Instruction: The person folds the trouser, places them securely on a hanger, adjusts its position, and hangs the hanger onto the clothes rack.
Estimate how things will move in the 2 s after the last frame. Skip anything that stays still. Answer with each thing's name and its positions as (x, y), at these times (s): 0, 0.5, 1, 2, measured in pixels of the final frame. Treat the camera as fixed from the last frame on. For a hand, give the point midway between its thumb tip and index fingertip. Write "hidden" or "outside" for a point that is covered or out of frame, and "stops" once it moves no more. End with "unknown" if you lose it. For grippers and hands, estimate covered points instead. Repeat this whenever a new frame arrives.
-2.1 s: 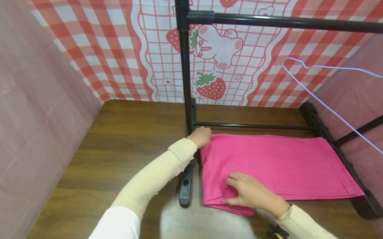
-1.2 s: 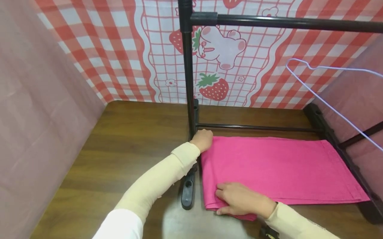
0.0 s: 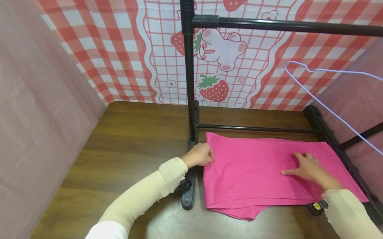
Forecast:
left hand: (216, 159) (208, 159) (209, 157) (211, 151)
right hand: (290, 163) (296, 160) (305, 160) (300, 142)

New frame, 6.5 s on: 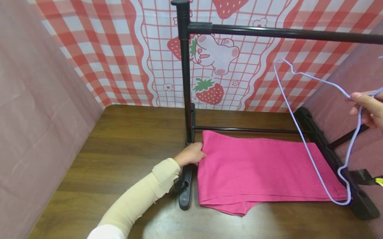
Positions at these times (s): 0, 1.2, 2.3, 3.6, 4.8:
lavender wire hanger: (332, 123) (249, 155) (241, 164) (244, 166) (242, 168)
left hand: (208, 154) (209, 153) (223, 148) (240, 168) (232, 157)
right hand: (347, 97) (263, 142) (250, 152) (252, 154) (250, 161)

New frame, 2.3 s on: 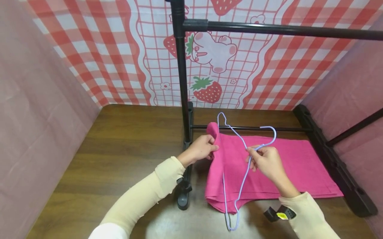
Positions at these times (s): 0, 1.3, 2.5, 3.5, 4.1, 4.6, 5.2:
lavender wire hanger: (239, 163) (243, 164) (241, 167) (222, 170) (217, 172) (214, 173) (212, 173)
left hand: (221, 147) (239, 167) (230, 156) (223, 138) (222, 142) (219, 142) (218, 143)
right hand: (249, 150) (251, 153) (248, 160) (223, 156) (217, 163) (215, 164) (241, 151)

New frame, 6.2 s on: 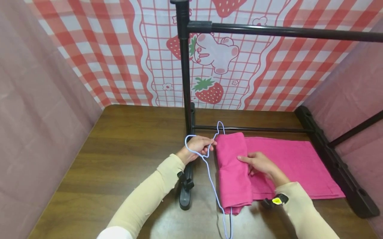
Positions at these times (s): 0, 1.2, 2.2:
pink trousers: (266, 171) (260, 171) (261, 155)
right hand: (243, 160) (233, 145) (273, 124)

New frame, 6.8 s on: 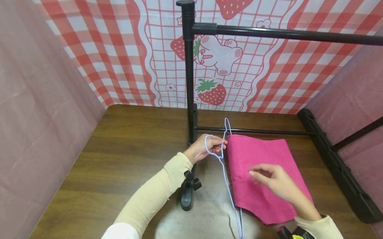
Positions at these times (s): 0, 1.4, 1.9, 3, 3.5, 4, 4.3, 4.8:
pink trousers: (266, 171) (269, 174) (265, 169) (247, 152) (260, 140) (258, 137) (259, 137) (277, 144)
lavender wire hanger: (226, 171) (229, 170) (234, 162) (282, 95) (292, 84) (284, 85) (283, 90) (304, 93)
left hand: (229, 142) (233, 139) (238, 128) (251, 69) (260, 58) (256, 65) (258, 73) (276, 78)
right hand: (252, 172) (228, 182) (233, 176) (297, 111) (316, 97) (307, 93) (307, 99) (329, 98)

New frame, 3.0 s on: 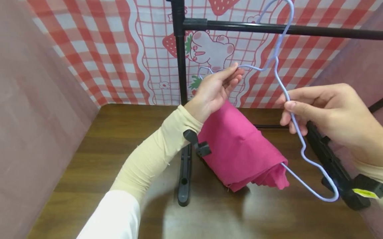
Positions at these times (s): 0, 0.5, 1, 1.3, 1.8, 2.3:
pink trousers: (241, 146) (253, 134) (251, 131) (252, 131) (269, 137) hidden
lavender wire hanger: (272, 90) (282, 78) (275, 80) (274, 85) (294, 87) hidden
left hand: (242, 64) (250, 54) (248, 60) (249, 69) (267, 73) unknown
right hand: (286, 104) (305, 90) (297, 87) (296, 93) (318, 91) unknown

